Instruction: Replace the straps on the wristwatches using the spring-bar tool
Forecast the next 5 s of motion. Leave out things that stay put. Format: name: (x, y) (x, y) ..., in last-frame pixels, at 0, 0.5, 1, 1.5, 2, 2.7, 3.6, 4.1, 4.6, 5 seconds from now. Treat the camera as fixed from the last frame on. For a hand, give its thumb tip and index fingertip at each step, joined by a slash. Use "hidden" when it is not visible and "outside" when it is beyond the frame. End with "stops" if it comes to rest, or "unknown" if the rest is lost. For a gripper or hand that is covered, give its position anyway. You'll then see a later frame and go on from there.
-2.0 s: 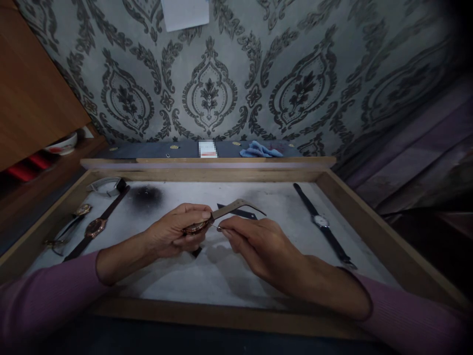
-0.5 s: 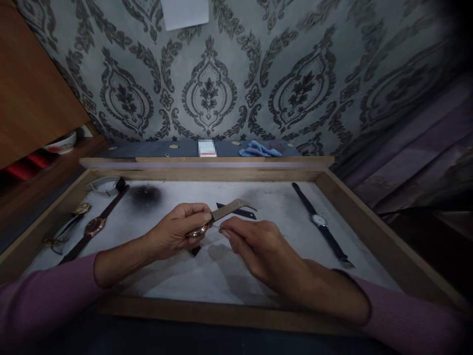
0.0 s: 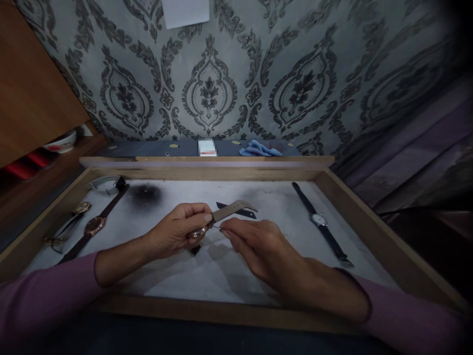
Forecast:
rose-gold watch case: (197, 233) (199, 235) (199, 235) (198, 234) (197, 231) (198, 231) (190, 215) (189, 214) (185, 208) (187, 213)
long taupe-brown watch strap: (233, 207) (234, 207) (234, 207) (233, 208) (233, 206) (235, 207) (222, 190) (221, 188) (215, 181) (219, 184)
black watch strap: (239, 211) (239, 211) (239, 211) (239, 211) (239, 211) (239, 211) (239, 211) (233, 210) (227, 213) (206, 214)
silver spring-bar tool: (221, 229) (223, 230) (223, 230) (221, 230) (220, 227) (219, 228) (220, 232) (225, 248) stops
left hand: (217, 215)/(209, 223) (218, 218)/(209, 227) (218, 219)/(209, 228) (217, 219)/(206, 230) (217, 214)/(205, 226) (217, 216)/(209, 227) (207, 200)/(199, 217) (206, 200)/(196, 216) (201, 194)/(192, 209) (204, 198)/(195, 211)
right hand: (229, 232)/(220, 242) (231, 234)/(222, 244) (232, 234)/(222, 245) (229, 234)/(219, 240) (230, 230)/(219, 237) (229, 230)/(219, 238) (224, 222)/(225, 226) (239, 210)/(239, 210) (230, 217)/(236, 226) (213, 217)/(212, 224)

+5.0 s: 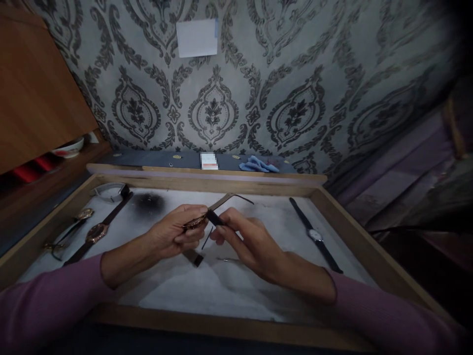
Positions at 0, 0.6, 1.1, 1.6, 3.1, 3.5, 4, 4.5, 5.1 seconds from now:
rose-gold watch case: (194, 223) (198, 226) (198, 230) (201, 236) (200, 232) (200, 236) (199, 238) (197, 235) (196, 229)
long taupe-brown watch strap: (225, 197) (228, 197) (230, 200) (232, 203) (230, 200) (231, 202) (233, 204) (232, 203) (225, 198)
left hand: (211, 210)/(202, 222) (215, 211)/(207, 225) (213, 211)/(207, 227) (220, 214)/(208, 230) (218, 212)/(206, 230) (217, 211)/(208, 231) (218, 213)/(207, 232) (216, 213)/(208, 229) (212, 206)/(203, 226)
right hand: (219, 228)/(218, 235) (216, 227)/(215, 237) (217, 227)/(216, 240) (217, 231)/(213, 241) (216, 227)/(217, 238) (212, 229)/(214, 244) (213, 231)/(211, 244) (217, 226)/(213, 240) (224, 225)/(221, 240)

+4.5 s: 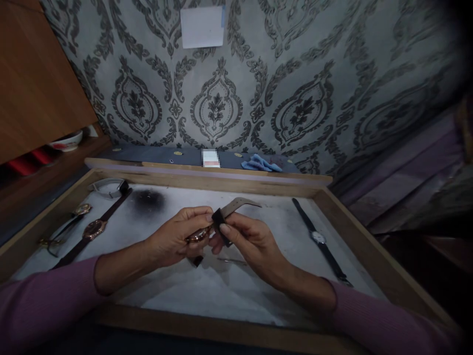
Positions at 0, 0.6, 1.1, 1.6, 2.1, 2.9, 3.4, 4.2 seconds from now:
rose-gold watch case: (198, 236) (197, 229) (198, 226) (199, 223) (204, 219) (194, 208) (202, 220) (204, 222)
long taupe-brown watch strap: (236, 203) (229, 198) (224, 197) hidden hidden (222, 213) (239, 220) (248, 216)
black watch strap: (222, 226) (230, 224) (230, 223) (227, 229) (240, 239) stops
left hand: (219, 213)/(210, 230) (215, 206)/(205, 226) (211, 205)/(205, 222) (209, 211)/(209, 217) (213, 214)/(212, 207) (205, 212)/(201, 203) (212, 222)/(211, 214) (214, 222)/(213, 219)
right hand: (220, 227)/(215, 242) (227, 226)/(223, 242) (233, 226)/(237, 237) (232, 228)/(232, 231) (228, 235)/(213, 240) (226, 218)/(217, 218) (232, 213)/(224, 209) (237, 203)/(236, 204)

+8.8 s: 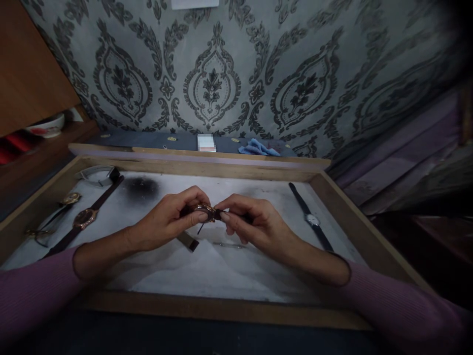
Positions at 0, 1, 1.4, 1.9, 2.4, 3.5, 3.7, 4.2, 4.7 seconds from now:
rose-gold watch case: (204, 213) (204, 210) (204, 210) (204, 208) (199, 204) (201, 207) stops
left hand: (209, 214)/(207, 213) (209, 212)/(206, 209) (210, 214)/(207, 212) (212, 210)/(205, 207) (211, 207)/(204, 208) (211, 220)/(211, 219) (211, 220)/(212, 218) (211, 221)/(209, 221) (215, 221)/(209, 221)

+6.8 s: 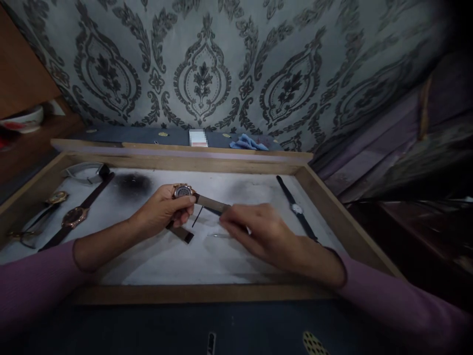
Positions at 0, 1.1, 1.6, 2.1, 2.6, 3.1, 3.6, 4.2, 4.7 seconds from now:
long taupe-brown watch strap: (215, 205) (210, 200) (214, 208) (212, 209) (218, 213) stops
silver spring-bar tool: (222, 236) (221, 234) (219, 197) (212, 195) (217, 198) (213, 203) stops
left hand: (199, 199)/(192, 206) (198, 196)/(188, 204) (199, 198)/(191, 205) (204, 204)/(193, 213) stops
right hand: (223, 223)/(225, 231) (221, 233)/(223, 238) (215, 197)/(208, 190) (210, 194)/(211, 200) (218, 200)/(217, 205) (214, 202)/(213, 209) (214, 204)/(212, 212) stops

